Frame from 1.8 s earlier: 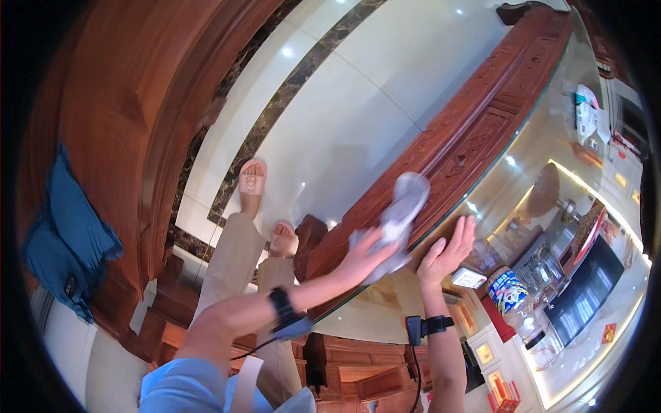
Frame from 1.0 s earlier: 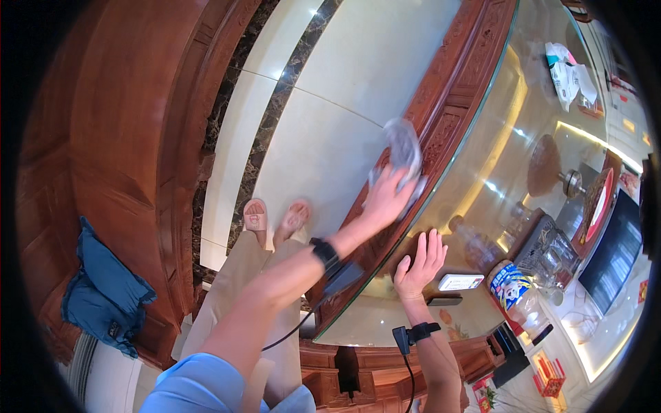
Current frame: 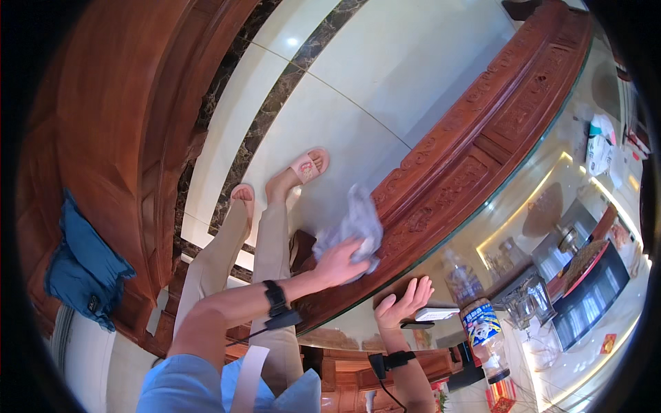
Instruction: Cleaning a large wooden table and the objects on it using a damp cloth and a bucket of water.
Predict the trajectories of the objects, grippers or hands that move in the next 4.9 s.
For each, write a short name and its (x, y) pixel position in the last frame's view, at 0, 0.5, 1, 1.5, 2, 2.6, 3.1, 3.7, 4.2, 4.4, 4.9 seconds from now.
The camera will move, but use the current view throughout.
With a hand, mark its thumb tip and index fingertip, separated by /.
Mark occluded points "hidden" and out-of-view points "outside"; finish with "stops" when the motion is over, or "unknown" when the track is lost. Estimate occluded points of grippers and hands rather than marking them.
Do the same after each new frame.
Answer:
grey cleaning cloth: (353, 229) (395, 192) (403, 194) (376, 191) (404, 169) (390, 231) (484, 86) (535, 55) (451, 144) (505, 85) (486, 87)
left hand: (366, 261)/(366, 239) (420, 213)/(409, 205) (442, 196)/(432, 181) (384, 204)/(377, 191) (415, 156)/(400, 154) (401, 222)/(390, 217) (498, 84)/(481, 79) (548, 46)/(529, 40) (462, 134)/(448, 136) (518, 77)/(504, 80) (495, 87)/(483, 78)
right hand: (393, 291)/(414, 276) (396, 292)/(417, 276) (397, 292)/(419, 277) (397, 291)/(418, 275) (391, 293)/(412, 277) (385, 289)/(400, 274) (525, 171)/(535, 151) (508, 178)/(518, 159) (507, 180)/(514, 163) (505, 182)/(510, 165) (508, 176)/(514, 158)

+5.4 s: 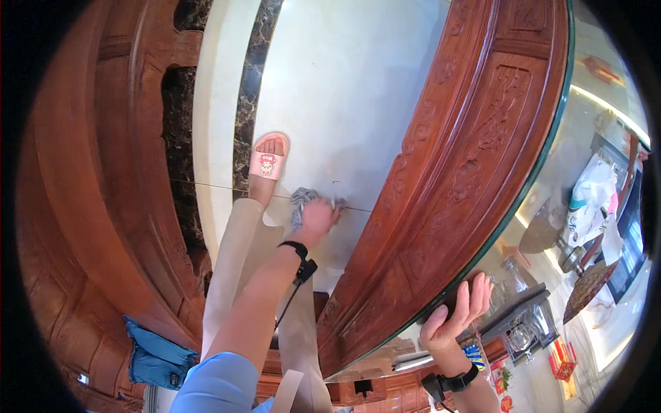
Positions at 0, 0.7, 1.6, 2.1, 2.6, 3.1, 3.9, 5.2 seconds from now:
grey cleaning cloth: (310, 208) (306, 229) (455, 296) (438, 313) (483, 314) (505, 289) (516, 271) (522, 284)
white plastic tissue pack: (595, 202) (595, 202) (595, 202) (595, 202) (595, 202) (595, 202) (595, 202) (531, 88)
left hand: (338, 209)/(327, 204) (318, 201)/(313, 196) (436, 310)/(442, 301) (432, 301)/(448, 296) (492, 238)/(520, 228) (499, 224)/(528, 215) (494, 233)/(523, 223) (533, 99)/(538, 52)
right hand: (443, 304)/(463, 279) (432, 293)/(445, 267) (410, 356)/(429, 351) (422, 316)/(453, 311) (494, 315)/(493, 319) (504, 287)/(518, 285) (520, 249)/(538, 255) (524, 273)/(529, 277)

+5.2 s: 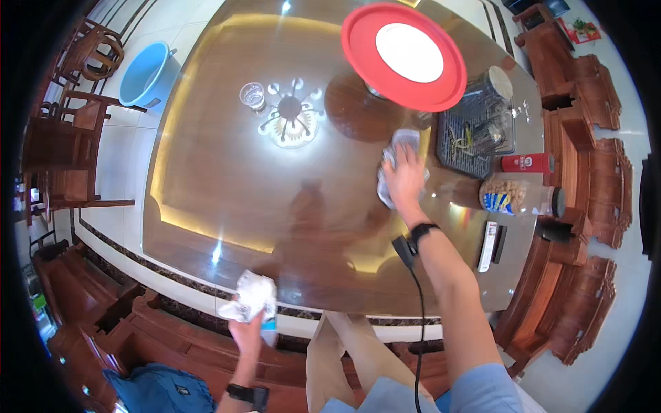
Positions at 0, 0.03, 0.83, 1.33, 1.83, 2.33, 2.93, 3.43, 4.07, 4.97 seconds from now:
grey cleaning cloth: (401, 168) (387, 159) (339, 119) (268, 280) (306, 243) (427, 304) (209, 271) (287, 240) (346, 110) (222, 250)
white plastic tissue pack: (254, 300) (256, 307) (242, 309) (194, 276) (332, 153) (338, 159) stops
small clear cup: (253, 96) (253, 96) (253, 96) (253, 96) (253, 96) (253, 96) (253, 96) (253, 96) (151, 189) (137, 239)
left hand: (258, 303)/(237, 289) (264, 310)/(244, 296) (248, 315)/(229, 304) (202, 285)/(185, 266) (303, 168)/(303, 134) (229, 193)/(217, 163) (199, 207)/(182, 185) (264, 116)/(257, 76) (161, 199)/(153, 172) (147, 248)/(137, 225)
right hand: (388, 173)/(395, 157) (375, 162)/(382, 147) (323, 121)/(328, 101) (267, 291)/(258, 277) (286, 251)/(291, 233) (423, 298)/(439, 289) (199, 274)/(197, 259) (271, 248)/(282, 228) (340, 94)/(364, 84) (217, 261)/(215, 251)

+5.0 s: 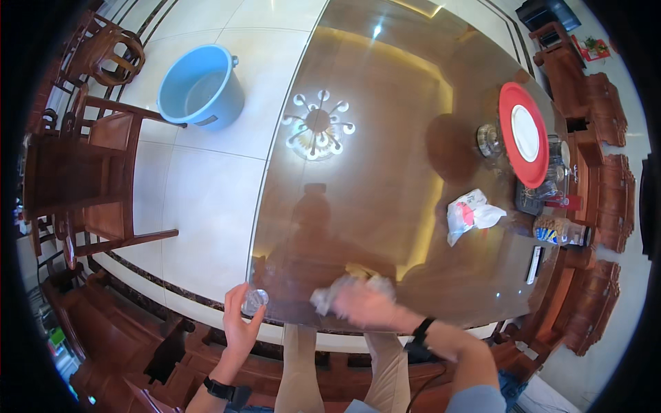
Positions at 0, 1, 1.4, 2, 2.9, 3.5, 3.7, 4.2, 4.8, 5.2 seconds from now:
grey cleaning cloth: (351, 295) (302, 230) (337, 230) (408, 312) (275, 264) (419, 291) (457, 339) (396, 313) (300, 259) (229, 173)
small clear cup: (254, 301) (230, 305) (296, 234) (372, 199) stops
left hand: (262, 306)/(246, 283) (239, 307)/(220, 286) (299, 232)/(286, 206) (375, 209)/(364, 167) (209, 299)/(208, 298) (246, 387)/(246, 389) (250, 398)/(249, 399) (208, 358)/(208, 353) (190, 359)/(189, 360) (174, 316)/(175, 319)
right hand: (347, 306)/(341, 296) (290, 243)/(279, 231) (326, 250)/(323, 228) (402, 331)/(401, 317) (246, 280)/(240, 267) (409, 319)/(409, 310) (454, 335)/(459, 334) (372, 341)/(372, 332) (278, 272)/(283, 269) (176, 158)/(181, 161)

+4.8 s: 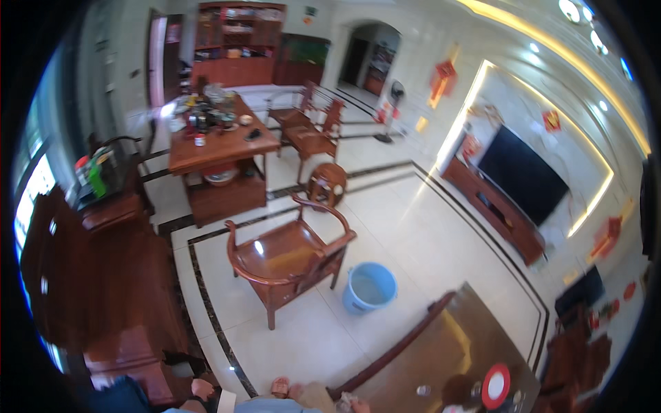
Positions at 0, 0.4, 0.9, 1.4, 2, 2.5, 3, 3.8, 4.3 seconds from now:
grey cleaning cloth: (347, 403) (368, 343) (379, 284) (379, 284) (379, 284) (379, 284) (379, 284) (379, 284) hidden
left hand: (217, 387)/(212, 386) (247, 363)/(241, 363) (315, 315)/(310, 314) (368, 285)/(369, 286) (383, 297)/(381, 299) (463, 285)/(473, 279) (417, 286)/(418, 285) (407, 263)/(406, 265) (433, 235)/(433, 235)
right hand: (355, 398)/(354, 399) (385, 328)/(379, 329) (384, 319)/(382, 321) outside (309, 370)/(305, 368) (397, 368)/(398, 368) (387, 360)/(385, 360) (432, 344)/(430, 343) (469, 302)/(466, 303)

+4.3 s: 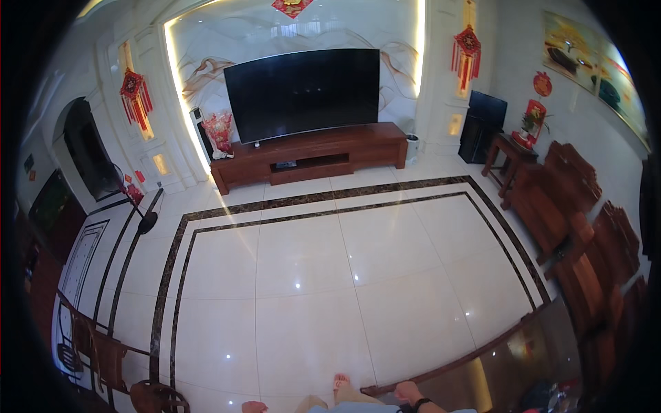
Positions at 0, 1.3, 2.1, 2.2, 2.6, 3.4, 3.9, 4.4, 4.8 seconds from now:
left hand: (268, 407)/(269, 405) (346, 217)/(344, 219) (400, 156)/(399, 157) (405, 154)/(404, 155) (412, 141)/(412, 141) (411, 136)/(410, 137) (416, 149)/(414, 151) (439, 175)/(441, 177) (445, 188)/(444, 193)
right hand: (398, 384)/(396, 385) (427, 252)/(425, 253) (443, 214)/(440, 215) (445, 206)/(440, 208) (456, 162)/(456, 165) (457, 156)/(457, 161) (465, 159)/(464, 162) (444, 147)/(445, 149) (430, 159)/(429, 162)

